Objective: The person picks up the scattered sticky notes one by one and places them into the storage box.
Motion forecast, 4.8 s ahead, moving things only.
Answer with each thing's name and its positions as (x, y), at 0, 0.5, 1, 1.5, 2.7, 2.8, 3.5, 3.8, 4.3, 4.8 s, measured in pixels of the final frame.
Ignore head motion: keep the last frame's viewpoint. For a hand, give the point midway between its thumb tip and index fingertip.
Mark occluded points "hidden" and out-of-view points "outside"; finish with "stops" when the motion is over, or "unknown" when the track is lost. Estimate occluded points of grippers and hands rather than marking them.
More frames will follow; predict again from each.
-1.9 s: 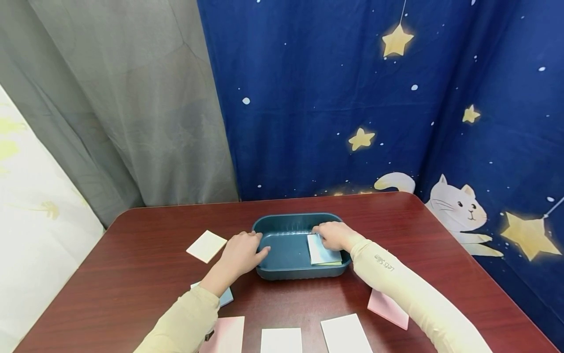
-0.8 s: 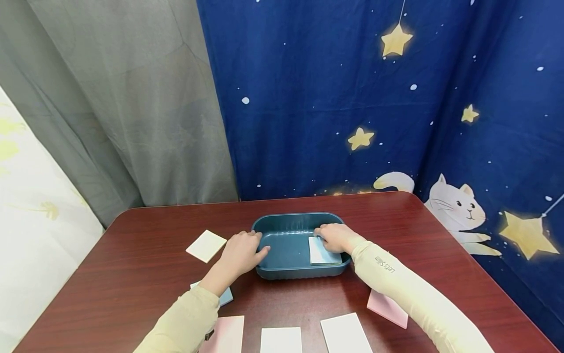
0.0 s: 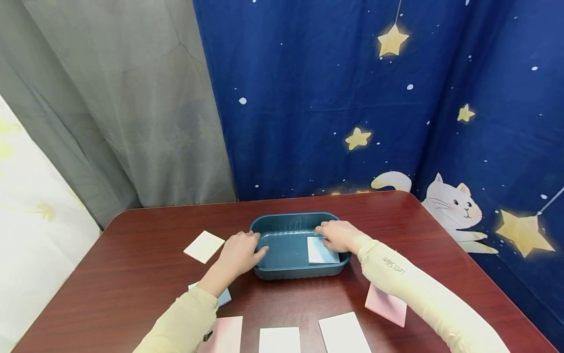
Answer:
right hand: (314, 238) (319, 237) (326, 236) (337, 228) (363, 235) (364, 237) (374, 259) (374, 266) (370, 278) (367, 289)

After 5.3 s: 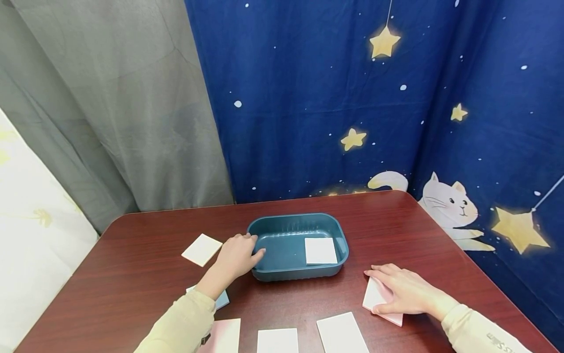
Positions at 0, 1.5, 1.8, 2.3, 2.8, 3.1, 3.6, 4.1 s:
pink sticky note pad: (384, 300) (385, 301) (385, 299) (383, 300) (382, 298) (384, 299) (385, 293) (384, 279)
right hand: (364, 292) (363, 293) (362, 292) (361, 295) (363, 292) (365, 283) (366, 278) (367, 265)

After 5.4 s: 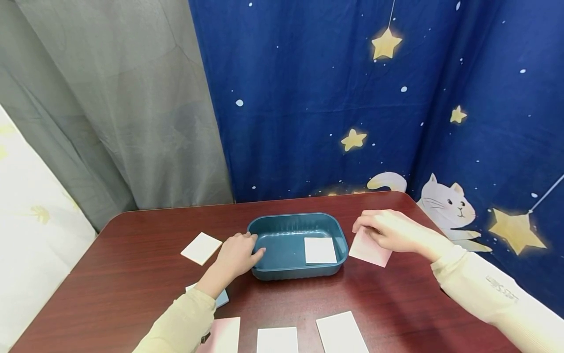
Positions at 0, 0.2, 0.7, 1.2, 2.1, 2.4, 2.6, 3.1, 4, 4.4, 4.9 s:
pink sticky note pad: (372, 245) (368, 241) (357, 234) (344, 228) (327, 229) (325, 233) (323, 236) (320, 242) (319, 246) stops
right hand: (356, 232) (353, 229) (342, 220) (329, 214) (312, 218) (309, 223) (307, 226) (304, 232) (301, 232) (297, 234) (298, 238)

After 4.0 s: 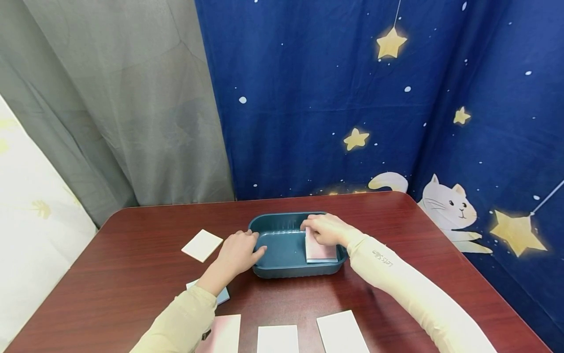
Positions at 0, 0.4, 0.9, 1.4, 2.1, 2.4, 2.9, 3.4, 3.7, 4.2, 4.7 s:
right hand: (302, 230) (299, 233) (300, 237) (302, 236) (308, 234) (311, 234) (316, 236) (324, 237) (329, 238) (335, 241) (340, 245)

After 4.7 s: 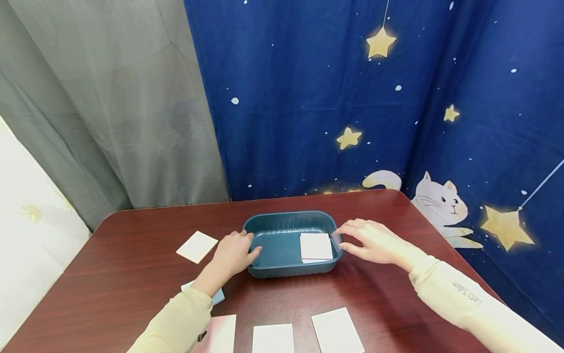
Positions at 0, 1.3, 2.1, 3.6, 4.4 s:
right hand: (333, 243) (340, 251) (343, 257) (339, 286) (332, 305)

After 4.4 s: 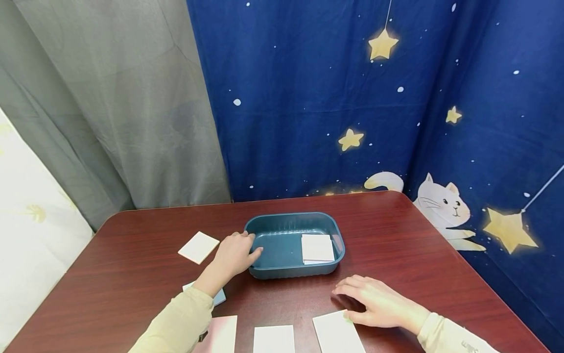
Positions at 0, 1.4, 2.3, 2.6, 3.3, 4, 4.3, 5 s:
pale green sticky note pad: (338, 334) (338, 334) (338, 334) (339, 334) (339, 333) (340, 325) (342, 318) (344, 303)
right hand: (333, 307) (330, 337) (329, 342) (328, 343) (329, 343) (337, 335) (339, 327) (339, 313)

